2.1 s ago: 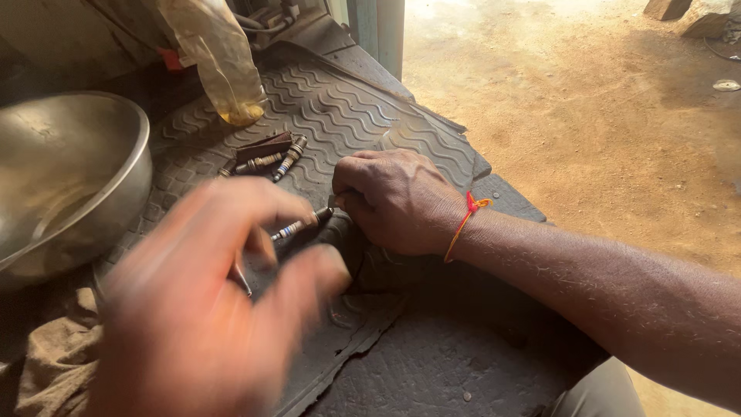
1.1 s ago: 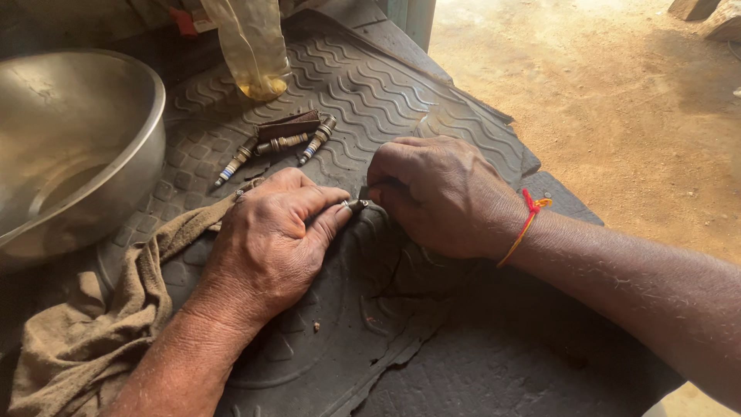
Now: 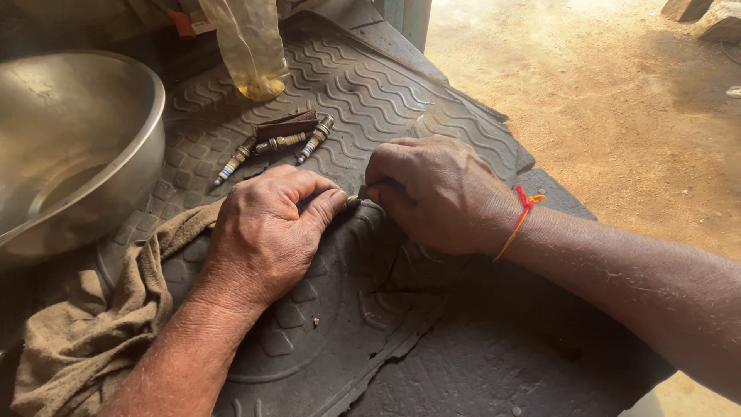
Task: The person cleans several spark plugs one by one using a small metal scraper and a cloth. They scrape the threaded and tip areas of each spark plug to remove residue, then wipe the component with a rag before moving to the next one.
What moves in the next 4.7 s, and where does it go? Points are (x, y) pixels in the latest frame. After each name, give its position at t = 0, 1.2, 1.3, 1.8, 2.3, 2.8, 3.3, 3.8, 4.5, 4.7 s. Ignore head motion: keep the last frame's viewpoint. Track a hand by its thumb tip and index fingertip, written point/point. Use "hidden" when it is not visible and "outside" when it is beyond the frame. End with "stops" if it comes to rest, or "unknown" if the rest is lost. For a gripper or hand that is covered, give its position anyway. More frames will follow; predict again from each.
left hand: (342, 199)/(335, 192) (349, 206)/(338, 198) (348, 207)/(339, 197) (349, 212)/(340, 198) (346, 212)/(336, 198) (346, 213)/(334, 200) (344, 206)/(336, 203) (347, 213)/(338, 204) stops
right hand: (375, 195)/(377, 184) (372, 187)/(381, 179) (369, 191)/(377, 180) (369, 192)/(368, 181) (374, 187)/(372, 179) (358, 182)/(371, 178) (363, 191)/(368, 184) (358, 177)/(373, 175) (356, 179)/(372, 176) (363, 189)/(369, 179)

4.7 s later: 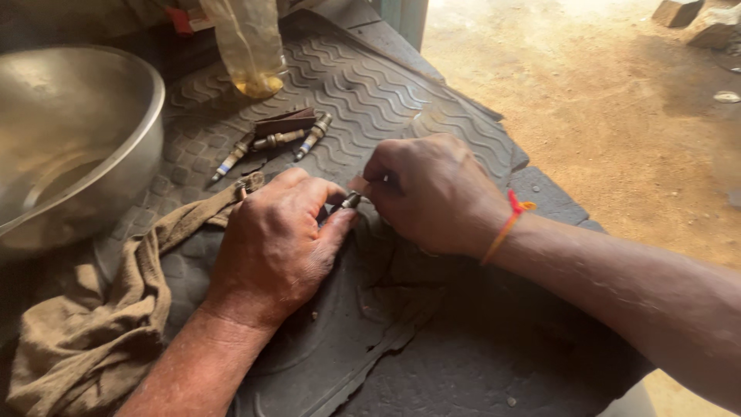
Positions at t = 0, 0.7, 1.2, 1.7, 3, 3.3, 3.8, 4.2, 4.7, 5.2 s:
small flat metal blade: (360, 185) (359, 192) (348, 186) (377, 185) (384, 176) (385, 186) (386, 181) (387, 193) (392, 130) (404, 159)
left hand: (352, 214)/(339, 198) (353, 214)/(338, 198) (349, 213)/(336, 194) (348, 219)/(332, 207) (346, 219)/(333, 199) (351, 215)/(334, 202) (350, 218)/(335, 215) (352, 219)/(335, 212) (348, 219)/(333, 210) (353, 224)/(332, 218)
right hand: (367, 187)/(372, 177) (360, 190)/(376, 184) (351, 185)/(361, 174) (367, 188)/(385, 182) (368, 178)/(386, 171) (370, 190)/(388, 183) (368, 183)/(383, 179) (383, 194)/(387, 189) (382, 138)/(397, 137) (320, 114)/(314, 119)

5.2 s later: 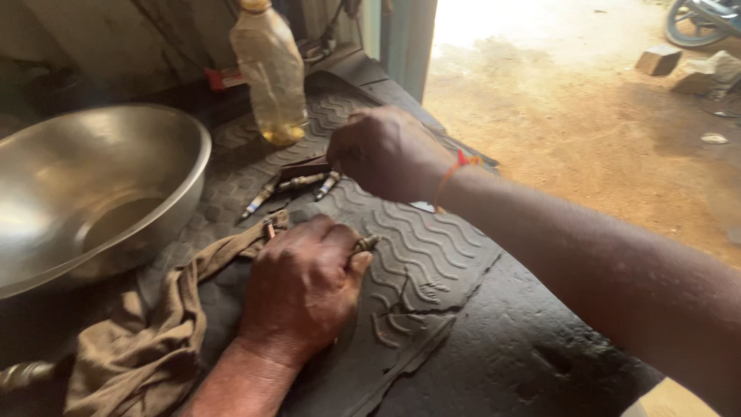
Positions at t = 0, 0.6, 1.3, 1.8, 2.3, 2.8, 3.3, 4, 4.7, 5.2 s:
spark plug: (362, 244) (385, 256) (390, 257) (380, 255) (385, 242) (384, 242) (380, 240) (374, 232) (375, 238) (377, 238)
thin pen-like scraper tool: (271, 232) (271, 232) (276, 244) (272, 166) (426, 222) (431, 221) (437, 261) (438, 274) (437, 255) (436, 259)
left hand: (367, 257)/(349, 251) (384, 255)/(371, 260) (398, 274)/(391, 246) (392, 264)/(380, 250) (383, 256)/(370, 244) (383, 251)/(370, 250) (377, 242)/(358, 257) (373, 234)/(361, 243) (364, 231)/(356, 244) (370, 234)/(356, 244)
right hand: (339, 158)/(333, 162) (294, 170)/(285, 173) (274, 244)/(264, 241) (269, 168)/(265, 160) (422, 228)/(422, 218) (411, 235)/(408, 226) (414, 261)/(419, 256) (414, 263)/(416, 256) (418, 260)/(415, 250) (417, 264)/(417, 255)

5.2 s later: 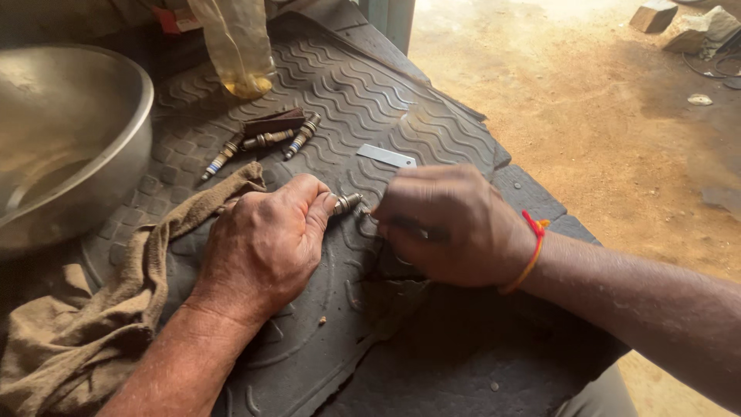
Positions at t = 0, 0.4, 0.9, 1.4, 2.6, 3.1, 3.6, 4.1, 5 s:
spark plug: (344, 204) (343, 208) (345, 202) (347, 200) (344, 209) (338, 205) (334, 206) (328, 206) (336, 213)
thin pen-like scraper tool: (405, 225) (415, 192) (410, 196) (408, 194) (412, 177) (396, 186) (384, 185) (387, 176) (382, 171)
left hand: (334, 199)/(321, 210) (343, 219)/(331, 210) (344, 203)/(338, 193) (342, 201)/(336, 203) (343, 211)/(335, 214) (332, 204)/(323, 210) (326, 194)/(315, 201) (322, 184)/(306, 195) (330, 193)/(305, 207)
right hand: (386, 231)/(385, 221) (385, 199)/(390, 196) (380, 204)/(385, 199) (382, 205)/(387, 199) (377, 192)/(387, 181) (376, 197)/(386, 193) (367, 210)/(368, 202) (355, 190)/(356, 184) (359, 190)/(362, 187)

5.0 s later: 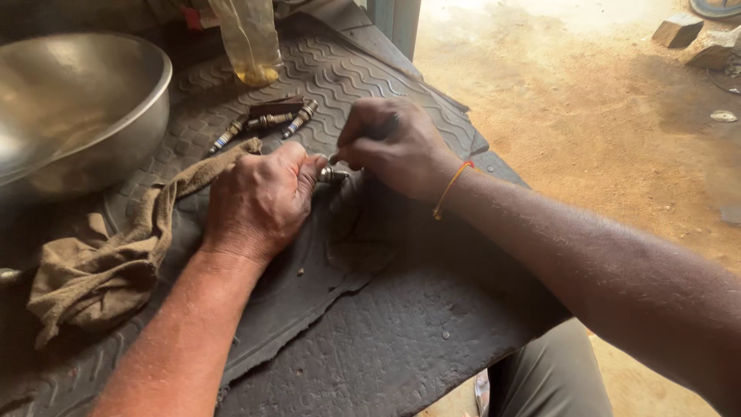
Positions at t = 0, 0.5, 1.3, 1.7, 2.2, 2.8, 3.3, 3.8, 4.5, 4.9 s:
thin pen-like scraper tool: (366, 138) (366, 178) (362, 145) (374, 147) (375, 151) (374, 139) (377, 151) (370, 137) (374, 159) (371, 146)
left hand: (322, 156)/(303, 169) (316, 146)/(297, 167) (330, 173)/(304, 164) (322, 160)/(305, 168) (321, 162)/(301, 173) (324, 164)/(303, 171) (324, 156)/(302, 167) (326, 175)/(309, 161) (325, 164)/(314, 165) (322, 162)/(310, 169)
right hand: (346, 153)/(349, 152) (350, 186)/(350, 178) (358, 143)/(356, 143) (354, 161)/(355, 162) (358, 162)/(356, 160) (362, 146)/(360, 142) (362, 160)/(363, 159) (366, 134)/(363, 135) (360, 161)/(360, 163) (350, 168)/(349, 159)

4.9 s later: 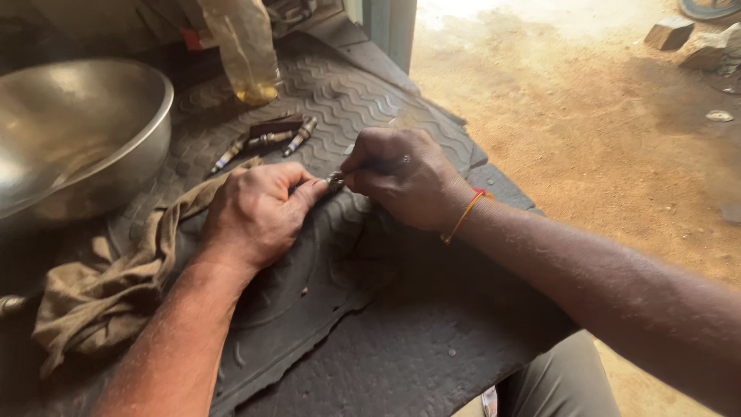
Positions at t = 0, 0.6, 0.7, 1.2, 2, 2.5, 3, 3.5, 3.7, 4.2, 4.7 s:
thin pen-like scraper tool: (370, 168) (370, 195) (375, 175) (367, 158) (364, 162) (372, 161) (376, 169) (374, 177) (377, 157) (373, 163) (371, 167)
left hand: (322, 184)/(311, 192) (323, 183)/(306, 193) (319, 184)/(308, 192) (314, 183)/(303, 196) (328, 187)/(318, 193) (317, 172)/(310, 184) (318, 175)/(308, 185) (320, 172)/(310, 182) (319, 174)/(309, 184) (317, 177)/(304, 188) (332, 197)/(313, 184)
right hand: (350, 190)/(349, 181) (353, 204)/(353, 196) (354, 188)/(355, 181) (364, 157)/(359, 152) (353, 152)/(362, 161) (348, 184)/(350, 180) (357, 187)/(357, 180) (360, 188)/(361, 187) (357, 174)/(361, 172) (352, 179)/(356, 175) (364, 169)/(365, 166)

